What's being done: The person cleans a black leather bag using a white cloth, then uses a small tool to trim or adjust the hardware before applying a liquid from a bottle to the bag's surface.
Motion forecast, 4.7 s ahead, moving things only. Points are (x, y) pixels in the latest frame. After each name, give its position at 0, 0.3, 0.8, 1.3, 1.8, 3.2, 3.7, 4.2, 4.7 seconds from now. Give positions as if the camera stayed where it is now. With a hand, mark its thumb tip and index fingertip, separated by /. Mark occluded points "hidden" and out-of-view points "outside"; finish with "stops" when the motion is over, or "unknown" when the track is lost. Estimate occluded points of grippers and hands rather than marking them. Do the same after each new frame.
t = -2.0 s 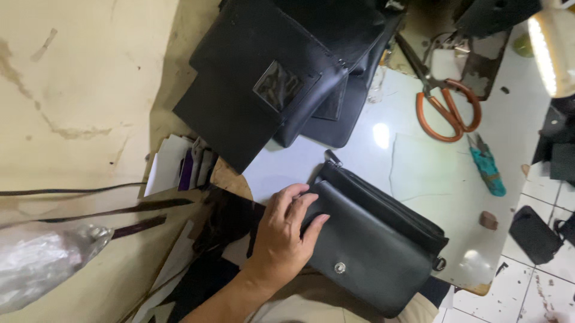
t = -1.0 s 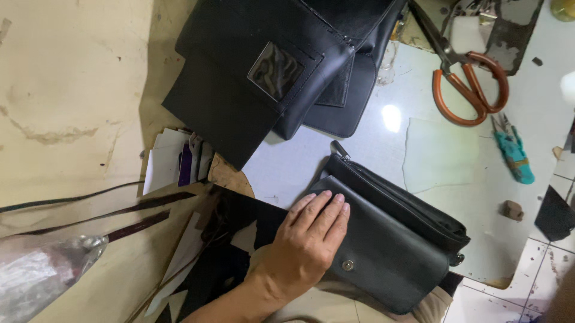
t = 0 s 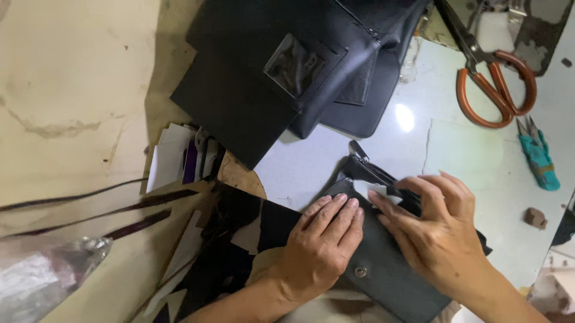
small white cloth scrap: (373, 190) (372, 189) (361, 182) (380, 195) (440, 244) (376, 187) (357, 179) (389, 179) hidden
square white cloth sheet: (464, 155) (464, 155) (464, 155) (464, 155) (464, 155) (464, 155) (464, 155) (464, 155) (449, 152)
left hand: (356, 230)/(363, 218) (356, 233)/(364, 218) (354, 234)/(363, 218) (356, 234)/(367, 218) (357, 230)/(368, 217) (367, 236)/(368, 215) (369, 235)/(369, 214) (371, 239)/(370, 219) (370, 237)/(368, 228)
right hand: (387, 220)/(370, 199) (387, 219)/(373, 196) (368, 218)/(358, 188) (386, 233)/(376, 203) (462, 286)/(440, 253) (390, 221)/(372, 195) (374, 213)/(354, 184) (419, 189)/(397, 184) (448, 166)/(449, 154)

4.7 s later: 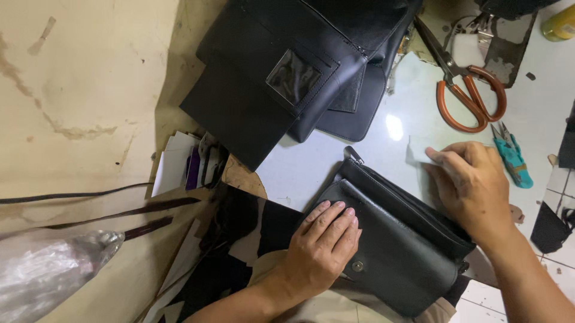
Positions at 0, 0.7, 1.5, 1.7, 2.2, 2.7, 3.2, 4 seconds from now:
black leather bag with snap flap: (390, 237) (391, 237) (396, 241) (393, 238) (394, 240) (388, 234) (386, 238) (378, 237)
square white cloth sheet: (431, 156) (357, 180) (368, 179) (389, 192) (366, 178) (423, 214) (456, 238) (424, 222)
left hand: (362, 233)/(360, 225) (360, 234)/(359, 224) (364, 232)/(359, 227) (364, 233)/(357, 222) (363, 233)/(358, 227) (363, 233)/(357, 222) (359, 233)/(359, 222) (389, 316)/(385, 245)
right hand: (431, 169)/(431, 158) (355, 211)/(336, 179) (361, 217)/(339, 183) (387, 224)/(362, 198) (365, 217)/(339, 183) (439, 254)/(408, 216) (470, 287)/(439, 246) (428, 256)/(402, 224)

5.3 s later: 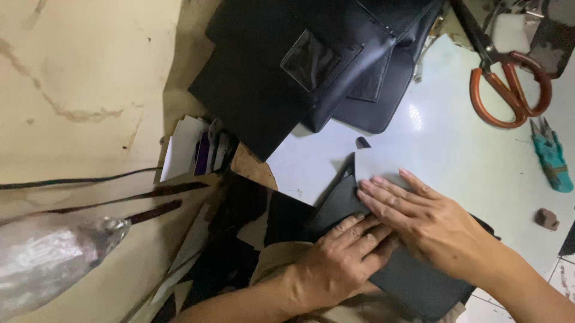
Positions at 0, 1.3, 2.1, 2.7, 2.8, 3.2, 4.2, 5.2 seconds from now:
black leather bag with snap flap: (400, 240) (407, 237) (417, 239) (410, 237) (411, 238) (410, 238) (410, 238) (405, 238)
square white cloth sheet: (388, 172) (444, 199) stops
left hand: (389, 265)/(400, 242) (380, 203)/(350, 174) (360, 174)/(376, 165) (370, 204)/(373, 180) (371, 206)/(367, 189) (370, 206)/(360, 197) (372, 208)/(372, 178) (361, 180)/(350, 182)
right hand: (393, 239)/(361, 200) (423, 241)/(408, 215) (430, 245)/(414, 219) (417, 242)/(410, 218) (425, 246)/(411, 219) stops

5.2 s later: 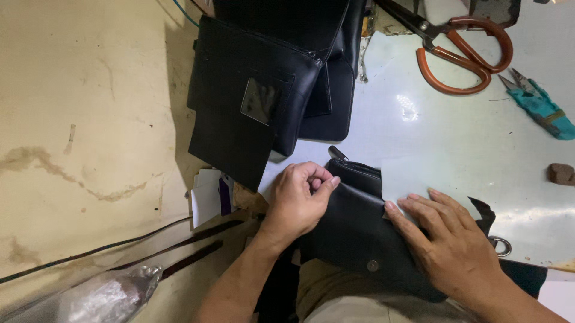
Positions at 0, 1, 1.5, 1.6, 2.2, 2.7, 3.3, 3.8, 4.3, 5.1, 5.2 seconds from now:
left hand: (337, 185)/(330, 190) (343, 204)/(337, 188) (344, 205)/(337, 201) (343, 205)/(338, 185) (335, 183)/(329, 188) (346, 212)/(339, 201) (344, 213)/(337, 187) (346, 212)/(335, 195) (345, 213)/(332, 208) (328, 188)/(325, 193) (324, 190)/(328, 185)

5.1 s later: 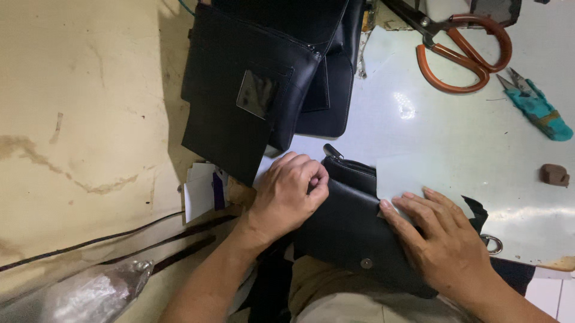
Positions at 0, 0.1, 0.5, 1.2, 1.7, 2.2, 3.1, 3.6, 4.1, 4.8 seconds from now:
black leather bag with snap flap: (385, 228) (384, 227) (383, 240) (385, 230) (386, 231) (386, 234) (379, 230) stops
square white cloth sheet: (416, 184) (415, 183) (353, 165) (334, 163) (386, 179) (403, 191) (448, 196) (484, 222) (467, 225) (485, 225)
left hand: (324, 184)/(321, 188) (320, 185)/(324, 180) (375, 299)/(368, 230) (368, 285)/(368, 238) (373, 289)/(373, 236) (375, 292)/(372, 238) (368, 294)/(374, 235) stops
right hand: (405, 230)/(383, 209) (408, 231)/(385, 208) (343, 217)/(333, 196) (313, 207)/(299, 182) (391, 209)/(358, 189) (406, 241)/(378, 203) (454, 243)/(415, 214) (513, 286)/(459, 241) (470, 285)/(427, 248) (512, 282)/(458, 245)

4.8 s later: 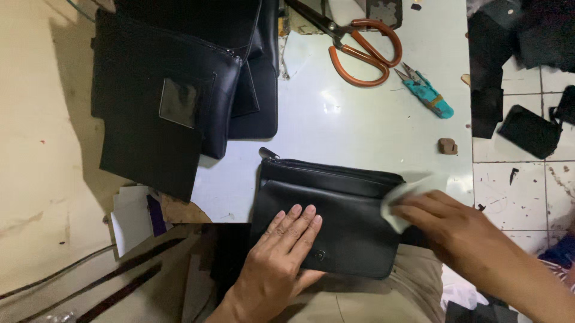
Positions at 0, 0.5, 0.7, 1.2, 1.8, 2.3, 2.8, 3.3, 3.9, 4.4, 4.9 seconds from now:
square white cloth sheet: (410, 197) (266, 196) (228, 260) (264, 193) (263, 204) (346, 195) (311, 186) (362, 189) (297, 183) (384, 190) (317, 179)
left hand: (323, 280)/(321, 224) (321, 265)/(318, 249) (276, 246)/(291, 234) (333, 276)/(324, 238) (328, 286)/(319, 239) (332, 278)/(325, 237) (337, 278)/(325, 234) (334, 273)/(328, 236) (323, 251)/(334, 222) (324, 255)/(335, 223) (315, 252)/(335, 227)
right hand: (437, 241)/(392, 219) (274, 241)/(254, 231) (254, 303)/(231, 299) (289, 215)/(276, 204) (288, 220)/(261, 202) (367, 209)/(344, 192) (337, 204)/(314, 185) (395, 220)/(365, 190) (327, 198)/(297, 182) (426, 212)/(380, 190) (343, 203)/(316, 184)

